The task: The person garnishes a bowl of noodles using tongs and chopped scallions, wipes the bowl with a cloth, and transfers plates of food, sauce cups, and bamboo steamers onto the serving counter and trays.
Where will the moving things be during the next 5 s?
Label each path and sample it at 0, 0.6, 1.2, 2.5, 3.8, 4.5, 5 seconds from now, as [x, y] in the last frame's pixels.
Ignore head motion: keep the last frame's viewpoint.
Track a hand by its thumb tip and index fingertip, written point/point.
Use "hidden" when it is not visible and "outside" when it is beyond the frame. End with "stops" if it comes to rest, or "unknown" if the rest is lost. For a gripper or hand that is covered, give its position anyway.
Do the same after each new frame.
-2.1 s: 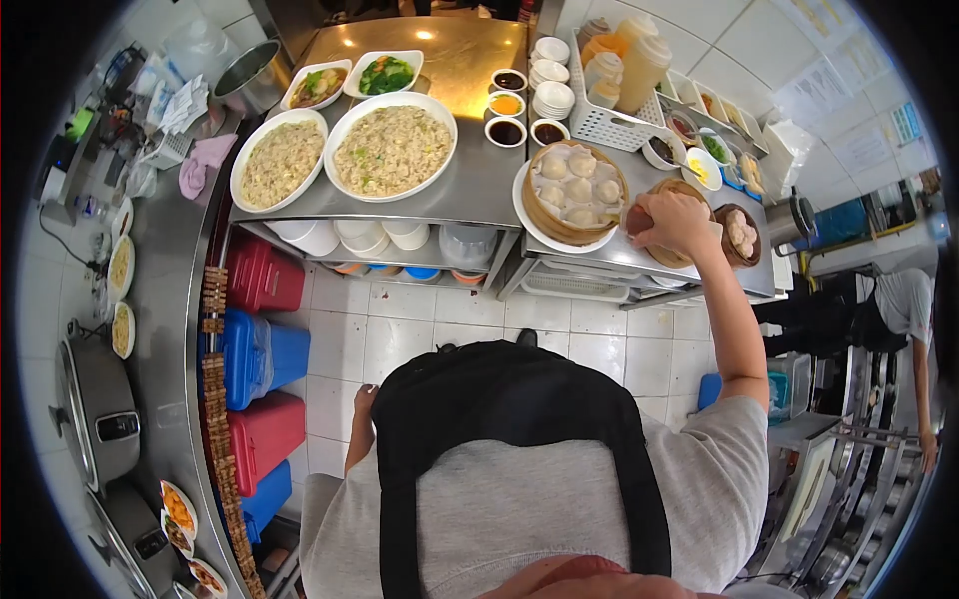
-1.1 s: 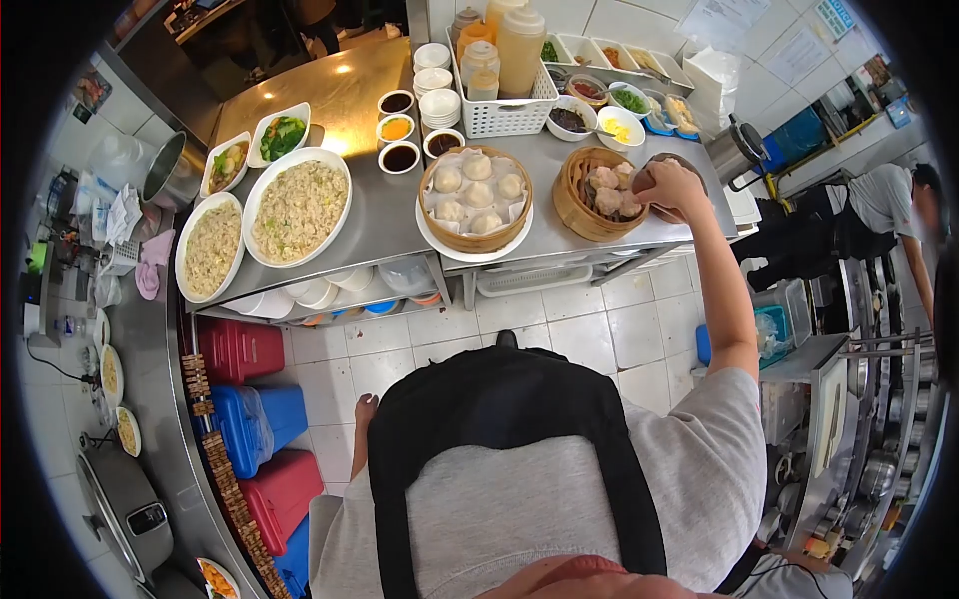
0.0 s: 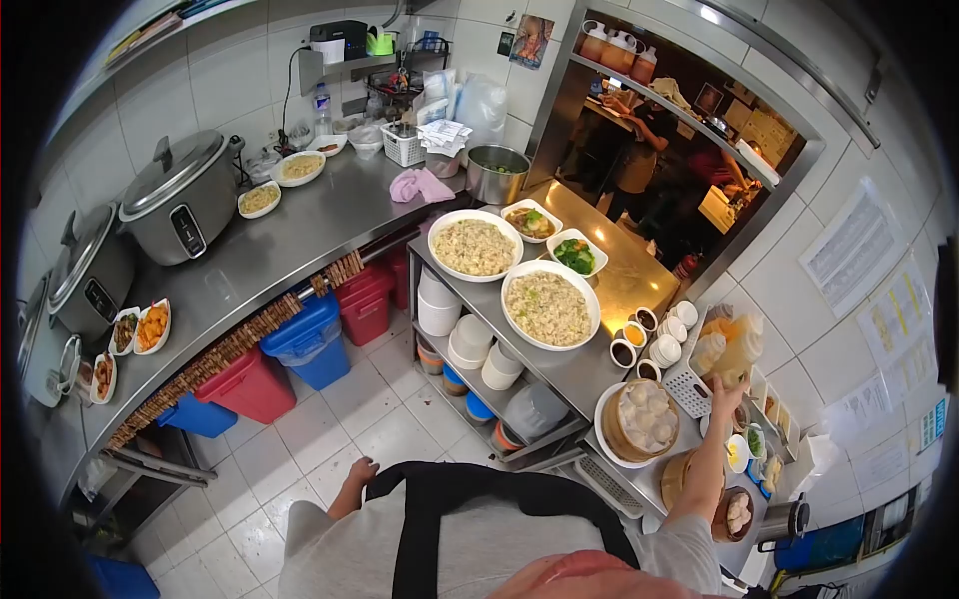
bamboo steamer of white soup dumplings: [641, 418] [641, 418] [642, 419] [665, 404] [591, 376] [634, 429] [628, 429]
bamboo steamer of pink siomai: [682, 482] [682, 482] [691, 483] [628, 439] [662, 423] [665, 409] [661, 410]
left hand: [380, 464]/[372, 460] [447, 400]/[443, 405] [632, 384]/[624, 383] [645, 365]/[638, 367] [562, 339]/[553, 343] [616, 385]/[628, 379] [607, 404]/[609, 382]
right hand: [722, 373]/[748, 369] [721, 498]/[735, 491] [718, 506]/[712, 505] [698, 428]/[702, 410] [699, 422]/[698, 413] [698, 417]/[693, 411] [709, 422]/[699, 418]

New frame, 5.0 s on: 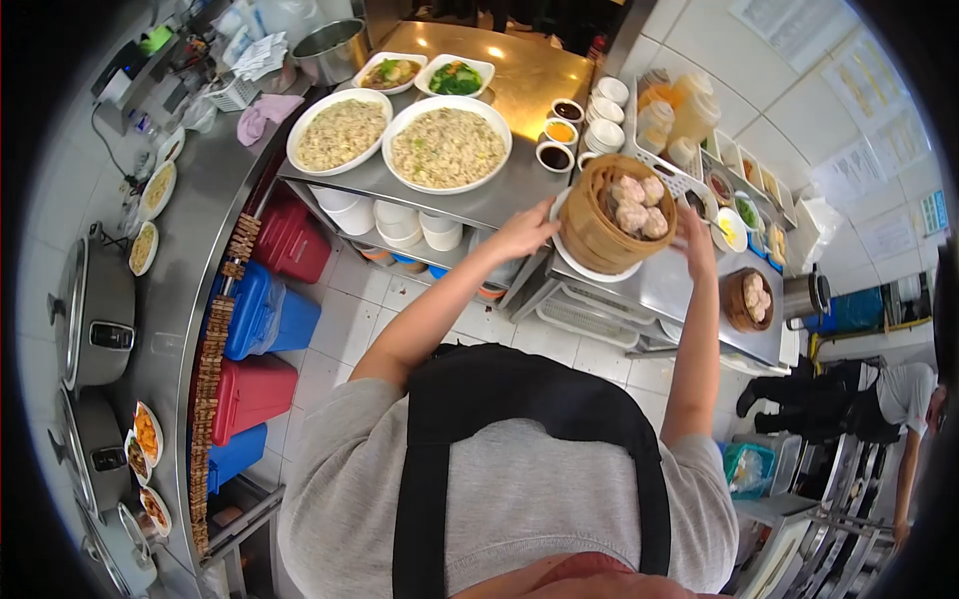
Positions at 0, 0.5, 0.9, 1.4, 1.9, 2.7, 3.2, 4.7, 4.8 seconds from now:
bamboo steamer of white soup dumplings: [593, 246] [565, 242] [569, 241] [571, 232] [566, 233] [568, 215] stops
bamboo steamer of pink siomai: [625, 208] [603, 205] [604, 208] [605, 209] [605, 211] [609, 196] stops
round white plate: [593, 247] [571, 242] [571, 245] [571, 235] [571, 231] [573, 206] stops
left hand: [557, 224]/[551, 197] [531, 218]/[533, 220] [541, 158]/[537, 131] [567, 180]/[561, 118] [569, 170]/[564, 110] [554, 163]/[561, 157] [565, 177]/[572, 171] [550, 169]/[555, 173] [552, 175]/[554, 164]
right hand: [689, 207]/[675, 204] [617, 268]/[629, 249] [619, 264]/[627, 249] [623, 262]/[622, 255] [620, 264]/[619, 258] [664, 240]/[642, 230] [674, 239]/[647, 226] [661, 222]/[666, 214] [659, 218]/[663, 202]

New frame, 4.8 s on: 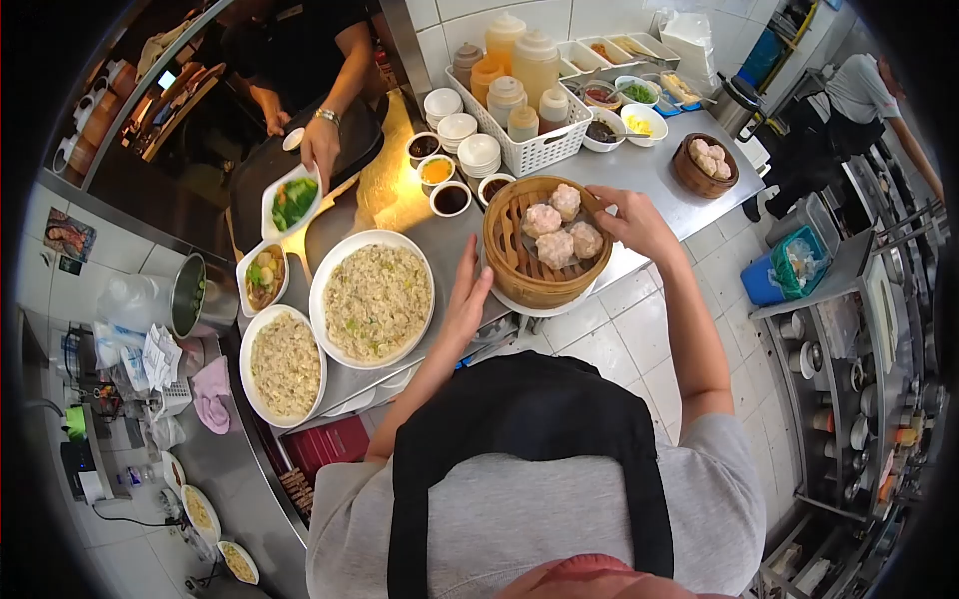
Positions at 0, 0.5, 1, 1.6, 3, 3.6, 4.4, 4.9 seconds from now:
bamboo steamer of white soup dumplings: [536, 297] [533, 297] [536, 293] [532, 296] [469, 194] [542, 220] [527, 218] [423, 262]
bamboo steamer of pink siomai: [547, 235] [544, 234] [544, 229] [539, 229] [608, 210] [539, 279] [535, 281] [540, 236]
left hand: [484, 262]/[470, 238] [500, 272]/[476, 239] [519, 290]/[477, 244] [506, 280]/[477, 240] [403, 214]/[409, 200] [483, 216]/[486, 207] [465, 221]/[469, 195] [373, 282]/[371, 249]
right hand: [604, 209]/[591, 187] [597, 205]/[587, 186] [592, 193]/[582, 173] [590, 203]/[582, 191] [655, 197]/[657, 209] [615, 209]/[603, 206] [604, 212]/[592, 202] [583, 225]/[579, 216]

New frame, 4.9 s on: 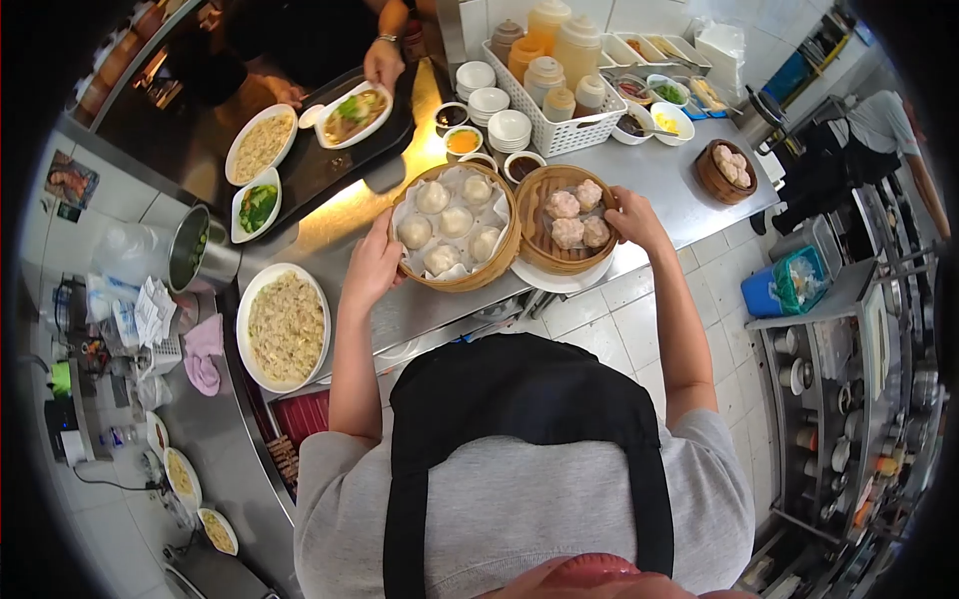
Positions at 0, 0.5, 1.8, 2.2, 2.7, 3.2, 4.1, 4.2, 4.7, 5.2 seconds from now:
bamboo steamer of white soup dumplings: [454, 226] [551, 224] [408, 249] [385, 229] stops
bamboo steamer of pink siomai: [566, 217] [645, 160] [620, 191] [620, 191] [620, 191] [620, 191] [569, 284] [519, 281] [305, 343] [287, 284]
round white plate: [562, 258] [562, 258] [428, 263] [399, 244] stops
round white plate: hidden hidden hidden hidden hidden hidden [582, 316] [539, 317] [337, 349] [317, 291]
left hand: [395, 244]/[395, 210] [497, 220]/[500, 195] [394, 304]/[365, 298] [459, 299]/[459, 290] [417, 308]/[419, 298] [541, 232]/[540, 231] [510, 272]/[496, 263] [427, 316]/[405, 289] [268, 369]/[274, 360] [256, 318]/[261, 312]
right hand: [610, 211]/[606, 202] [704, 158]/[695, 144] [747, 235]/[743, 233] [650, 195]/[649, 196] [645, 187]/[646, 187] [709, 241]/[713, 239] [624, 267]/[614, 247] [571, 264]/[562, 247] [350, 314]/[350, 302] [402, 307]/[395, 300]

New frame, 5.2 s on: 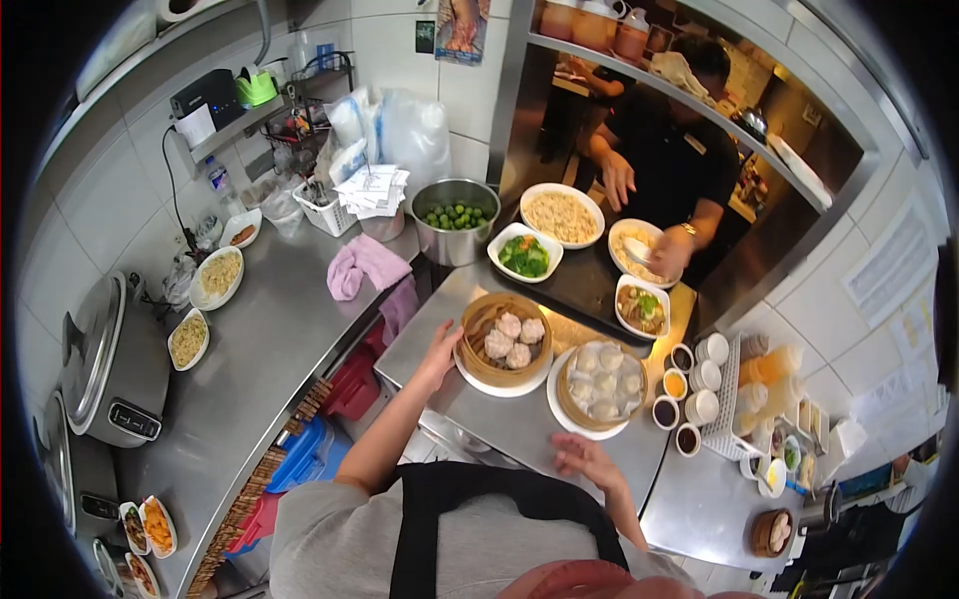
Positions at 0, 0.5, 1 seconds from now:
left hand: [459, 326]/[453, 319] [356, 300]/[358, 289] [308, 291]/[313, 285]
right hand: [562, 450]/[556, 438] [598, 178]/[589, 159] outside

